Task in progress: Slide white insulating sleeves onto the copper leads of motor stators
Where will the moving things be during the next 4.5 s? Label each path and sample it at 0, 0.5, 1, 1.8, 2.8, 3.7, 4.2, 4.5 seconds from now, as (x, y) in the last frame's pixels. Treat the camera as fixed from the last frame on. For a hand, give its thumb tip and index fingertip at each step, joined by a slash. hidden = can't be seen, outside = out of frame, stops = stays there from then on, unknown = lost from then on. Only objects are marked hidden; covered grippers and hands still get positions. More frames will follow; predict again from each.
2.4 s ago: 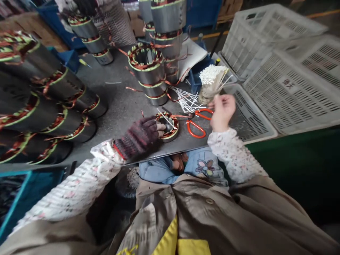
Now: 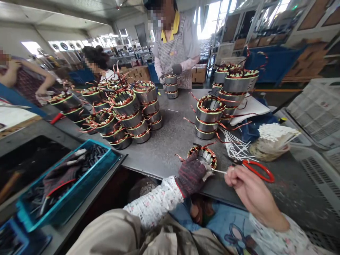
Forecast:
steel stator with copper windings: (202, 159) (206, 162) (210, 163) (201, 158) stops
white insulating sleeve: (219, 171) (208, 171) hidden hidden hidden hidden hidden hidden
white insulating sleeve: hidden hidden hidden (221, 177) (210, 171) (211, 169) (218, 170) (217, 170)
left hand: (211, 175)/(209, 172) (197, 170)/(202, 167) (203, 176)/(205, 174) (209, 172)/(207, 157) (206, 171)/(205, 154) (207, 168)/(208, 167) (207, 168)/(209, 165) (208, 173)/(205, 169)
right hand: (228, 165)/(229, 178) (216, 175)/(211, 172) (269, 149)/(274, 153) (231, 202)/(227, 205) (211, 171)/(209, 175) (211, 169)/(213, 176) (216, 169)/(217, 179) (225, 163)/(227, 173)

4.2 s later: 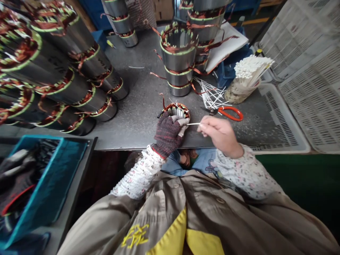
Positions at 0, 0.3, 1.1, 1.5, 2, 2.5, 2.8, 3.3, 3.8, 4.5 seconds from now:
steel stator with copper windings: (176, 116) (177, 117) (176, 120) (175, 121) (174, 119) (171, 117) (162, 110) (143, 96) stops
steel stator with copper windings: (178, 47) (178, 47) (178, 47) (178, 47) (178, 47) (178, 47) (178, 47) (175, 43) (172, 117) (174, 118)
orange-handled scissors: (222, 113) (222, 113) (218, 121) (203, 120) (210, 126) (208, 128) (218, 118) (223, 116) stops
left hand: (184, 125)/(186, 121) (186, 129)/(183, 127) (183, 136)/(173, 128) (181, 137)/(172, 129) (182, 135)/(174, 128) (179, 133)/(171, 124) (165, 100)/(164, 82) (189, 62)/(179, 59) (183, 128)/(181, 123) (190, 139)/(187, 131)
right hand: (192, 123)/(194, 133) (200, 114)/(203, 124) (220, 121)/(213, 111) (198, 116)/(196, 108) (205, 124)/(204, 116) (203, 126)/(201, 117) (218, 121)/(217, 113) (215, 124)/(210, 121) (222, 116)/(219, 117) (217, 116)/(210, 107)

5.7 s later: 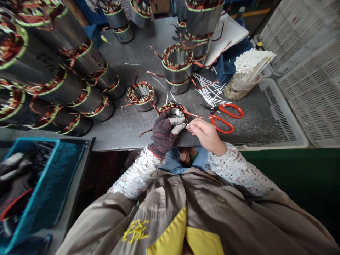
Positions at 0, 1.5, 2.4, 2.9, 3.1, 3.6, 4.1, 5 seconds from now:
steel stator with copper windings: (174, 117) (177, 119) (185, 119) (188, 121) (181, 117) stops
white insulating sleeve: (187, 125) (195, 125) (195, 110) (192, 106) (187, 97) (188, 96) stops
white insulating sleeve: hidden hidden hidden (249, 73) (250, 87) (199, 133) (193, 128) (191, 129)
left hand: (184, 124)/(185, 122) (189, 129)/(185, 114) (174, 128)/(175, 129) (185, 136)/(184, 133) (189, 131)/(186, 127) (190, 129)/(187, 114) (187, 125)/(190, 123) (187, 130)/(187, 128)
right hand: (190, 125)/(186, 131) (200, 115)/(205, 127) (184, 134)/(184, 135) (244, 72)/(247, 74) (245, 90)/(240, 89) (208, 144)/(205, 148) (196, 128)/(192, 134) (204, 133)/(201, 144)

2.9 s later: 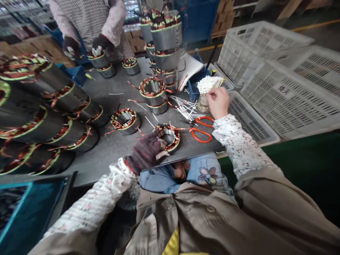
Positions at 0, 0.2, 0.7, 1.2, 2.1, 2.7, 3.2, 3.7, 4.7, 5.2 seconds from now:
steel stator with copper windings: (167, 139) (161, 137) (161, 136) (161, 136) (161, 136) (167, 137) (167, 138) (162, 138) stops
white insulating sleeve: (169, 125) (165, 118) (165, 118) (166, 119) (167, 118) hidden hidden hidden hidden hidden
white insulating sleeve: (210, 93) (210, 105) (180, 148) (173, 144) (169, 147) (174, 120) hidden hidden hidden hidden
white insulating sleeve: hidden hidden hidden hidden hidden hidden hidden (216, 93) (220, 93) (186, 128)
left hand: (168, 153)/(167, 151) (172, 148)/(169, 145) (172, 145)/(166, 133) (168, 142)/(170, 140) (169, 147)/(169, 145) (167, 149)/(171, 141) (164, 149)/(168, 149) (170, 147)/(167, 146) (171, 146)/(167, 145) (171, 146)/(167, 142)
right hand: (207, 93)/(209, 94) (207, 107)/(204, 106) (190, 157)/(188, 161) (175, 144)/(174, 150) (179, 148)/(181, 158) (178, 137)/(176, 138) (190, 127)/(190, 128) (212, 95)/(212, 95) (209, 93)/(212, 94) (195, 139)/(187, 137)

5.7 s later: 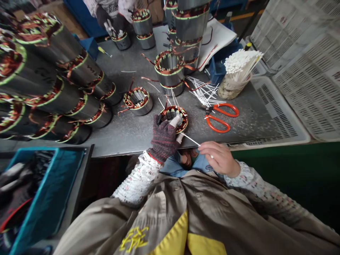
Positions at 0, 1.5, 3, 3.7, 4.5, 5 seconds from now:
orange-handled scissors: (217, 115) (217, 115) (217, 115) (217, 115) (204, 127) (208, 133)
white insulating sleeve: (192, 140) (189, 133) (184, 130) (166, 111) hidden hidden
left hand: (182, 133)/(179, 117) (180, 130)/(175, 114) (180, 129)/(184, 125) (183, 134)/(181, 133) (179, 142)/(173, 133) (179, 141)/(173, 132)
right hand: (206, 155)/(199, 156) (192, 133)/(184, 137) (187, 130)/(191, 141) (181, 99)/(181, 113) (196, 123)/(195, 112) (205, 129)/(201, 120)

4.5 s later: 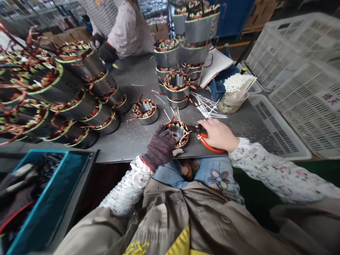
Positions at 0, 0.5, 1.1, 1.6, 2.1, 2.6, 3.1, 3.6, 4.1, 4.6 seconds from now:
steel stator with copper windings: (176, 135) (176, 135) (177, 134) (160, 138) (141, 101) (133, 92) stops
steel stator with copper windings: (177, 86) (177, 86) (177, 86) (177, 86) (177, 86) (177, 86) (176, 86) (173, 132) (173, 135) (175, 133)
orange-handled scissors: (206, 138) (210, 144) (211, 138) (211, 131) stops
left hand: (183, 152)/(176, 142) (183, 151)/(177, 141) (192, 153)/(184, 133) (163, 135)/(166, 133) (150, 112)/(142, 107) (165, 100)/(162, 81) (187, 95)/(181, 92) (182, 139)/(175, 135) (183, 155)/(180, 152) (188, 143)/(182, 138)
right hand: (199, 134)/(198, 124) (207, 140)/(203, 131) (208, 138)/(205, 126) (207, 138)/(207, 134) (207, 138)/(206, 135) (207, 137)/(206, 134) (208, 137)/(206, 135) (208, 137)/(208, 135) (191, 129)/(191, 130) (229, 99)/(237, 102)

